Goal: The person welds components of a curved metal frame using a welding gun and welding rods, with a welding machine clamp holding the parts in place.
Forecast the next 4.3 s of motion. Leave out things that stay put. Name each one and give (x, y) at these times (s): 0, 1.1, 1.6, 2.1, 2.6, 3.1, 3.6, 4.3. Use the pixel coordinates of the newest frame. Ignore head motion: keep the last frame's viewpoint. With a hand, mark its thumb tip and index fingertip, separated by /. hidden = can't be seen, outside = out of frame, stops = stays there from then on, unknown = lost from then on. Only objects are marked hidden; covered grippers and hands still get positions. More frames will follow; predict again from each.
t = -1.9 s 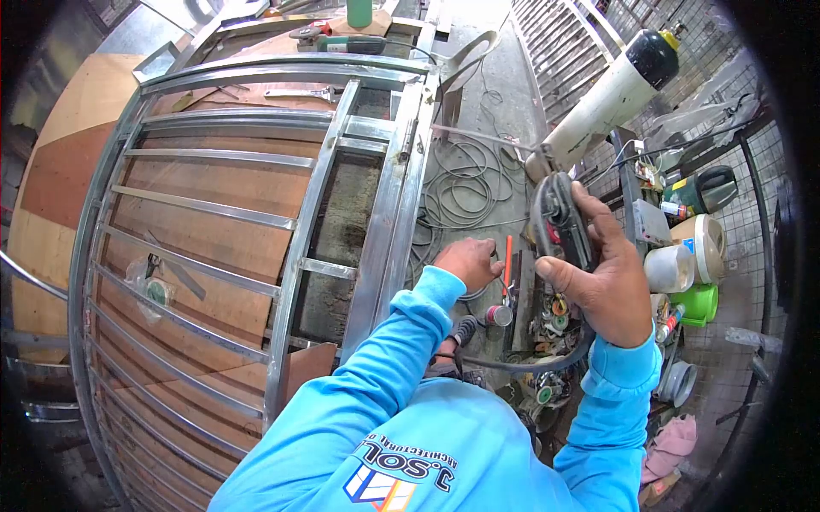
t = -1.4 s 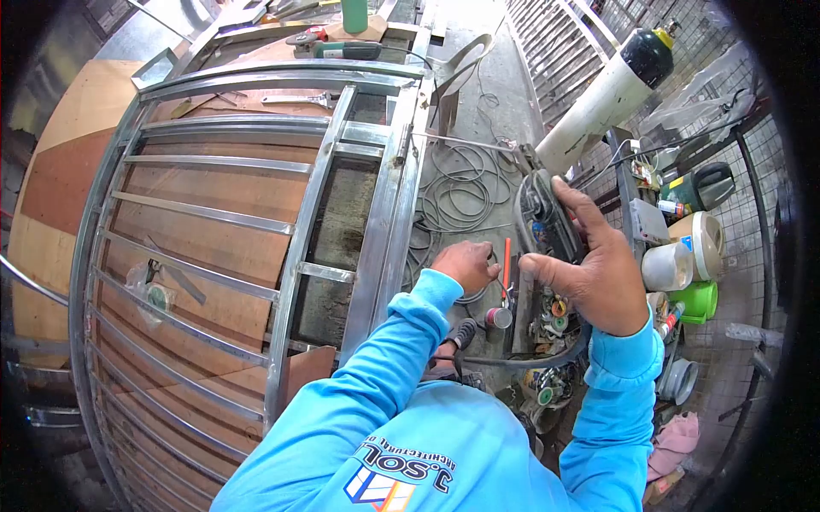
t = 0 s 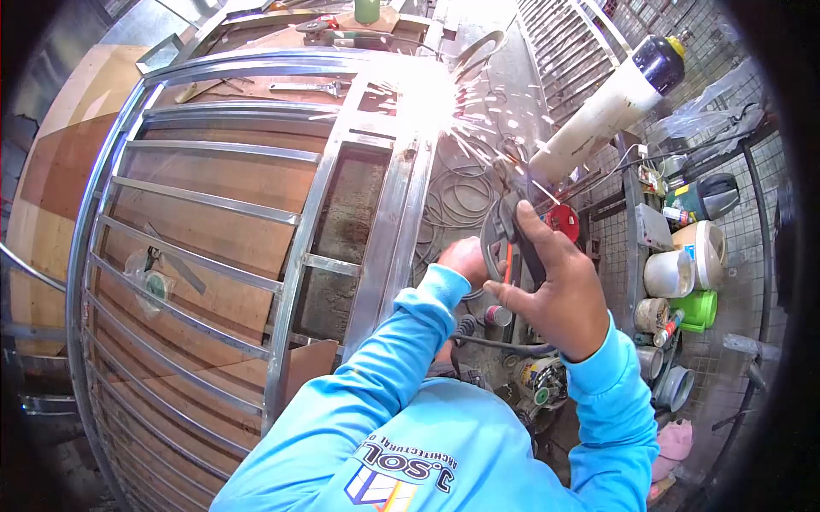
black welding electrode holder with rod and cable: (516, 233) (520, 272) (527, 273) (519, 274) (524, 274) (520, 275) (531, 266) (515, 246)
right hand: (502, 288)/(529, 200) (491, 326)/(537, 242) (491, 325)/(543, 242) (488, 328)/(535, 244) (490, 326)/(543, 242) (486, 331)/(533, 247) (491, 317)/(546, 235) (488, 295)/(526, 217)

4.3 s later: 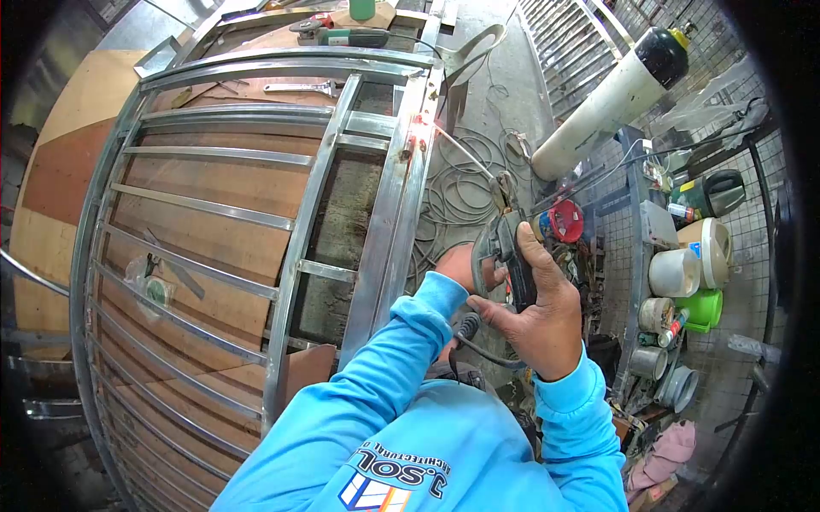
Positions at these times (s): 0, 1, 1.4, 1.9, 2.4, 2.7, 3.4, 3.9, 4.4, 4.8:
black welding electrode holder with rod and cable: (510, 253) (512, 255) (511, 255) (506, 258) (499, 261) (494, 260) (496, 259) (486, 263) (500, 254) (492, 258)
right hand: (483, 303)/(521, 223) (480, 308)/(527, 228) (479, 306)/(522, 227) (475, 312)/(518, 229) (470, 313)/(511, 231) (467, 315)/(506, 232) (467, 314)/(507, 231) (462, 319)/(495, 236) (467, 310)/(514, 225) (463, 312)/(503, 229)

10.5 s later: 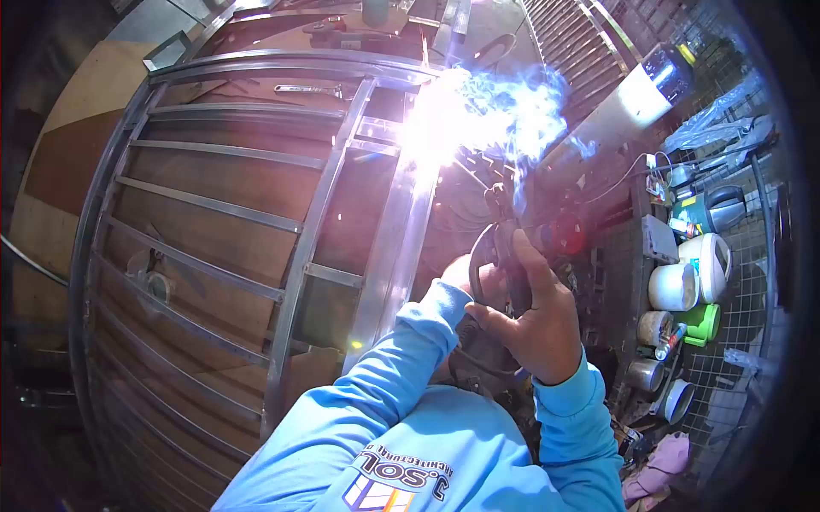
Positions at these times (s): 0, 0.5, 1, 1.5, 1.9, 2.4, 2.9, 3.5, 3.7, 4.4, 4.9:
black welding electrode holder with rod and cable: (509, 259) (508, 259) (511, 261) (509, 259) (506, 259) (525, 269) (702, 274) (744, 162) (678, 65) outside outside
left hand: (519, 275)/(517, 269) (513, 279)/(510, 272) (515, 279)/(512, 271) (518, 278)/(514, 270) (522, 274)/(518, 266) (507, 279)/(498, 270) (486, 291)/(478, 277) (498, 268)/(489, 258) (437, 253)/(430, 254) (476, 209)/(474, 218) (495, 104)/(490, 110)
right hand: (475, 310)/(519, 233) (473, 311)/(520, 232) (478, 309)/(525, 229) (477, 309)/(521, 233) (475, 309)/(519, 230) (483, 334)/(548, 227) (676, 354)/(721, 241) (767, 183)/(739, 133) (699, 82)/(669, 53) outside outside

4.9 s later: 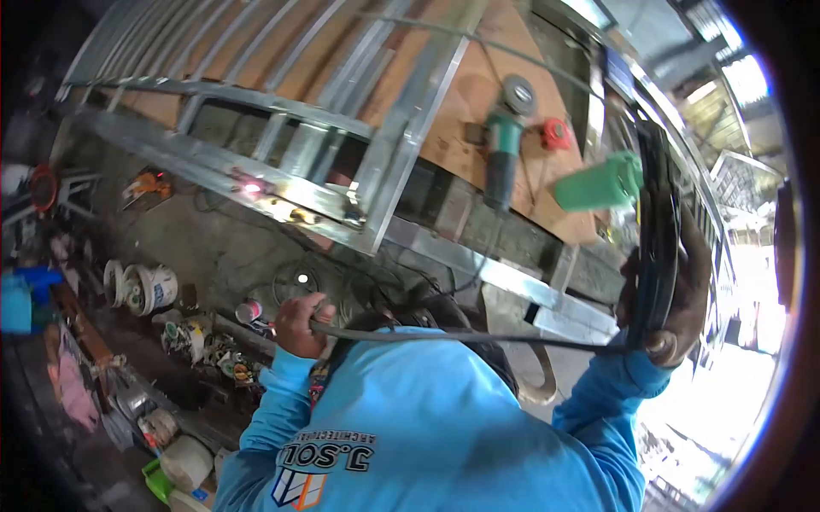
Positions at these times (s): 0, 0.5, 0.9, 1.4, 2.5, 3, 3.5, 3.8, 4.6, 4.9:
black welding electrode holder with rod and cable: (655, 243) (536, 181) (488, 144) (430, 124) (408, 129) (411, 136) (404, 144) (403, 156) (406, 139) (403, 142)
left hand: (333, 309)/(321, 298) (375, 273)/(321, 249) (380, 260)/(330, 245) (379, 256)/(351, 257) (381, 252)/(353, 260) (379, 251)/(353, 257) (380, 249)/(352, 258) (380, 252)/(352, 257) (377, 252)/(355, 260) (373, 258)/(353, 259)
right hand: (650, 344)/(674, 207) (575, 242)/(536, 160) (523, 185)/(484, 133) (452, 156)/(426, 111) (432, 164)/(403, 118) (440, 177)/(409, 121) (427, 192)/(397, 118) (430, 205)/(395, 130) (431, 184)/(401, 111) (430, 190)/(393, 117)

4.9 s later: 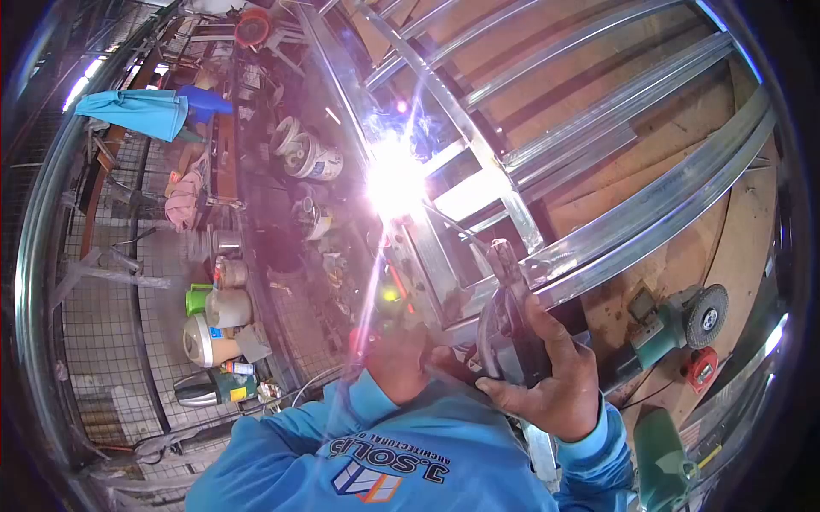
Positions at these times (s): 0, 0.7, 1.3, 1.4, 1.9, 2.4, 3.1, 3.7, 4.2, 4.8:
black welding electrode holder with rod and cable: (515, 328) (519, 327) (522, 326) (520, 326) (518, 326) (528, 320) (539, 308) (545, 306) (544, 301) (535, 304)
right hand: (486, 391)/(531, 295) (489, 385)/(534, 304) (494, 380)/(537, 287) (491, 382)/(531, 285) (490, 390)/(526, 296) (499, 379)/(550, 289) (520, 365)/(554, 277) (527, 362)/(553, 282) (530, 356)/(550, 274) (519, 360)/(546, 279)

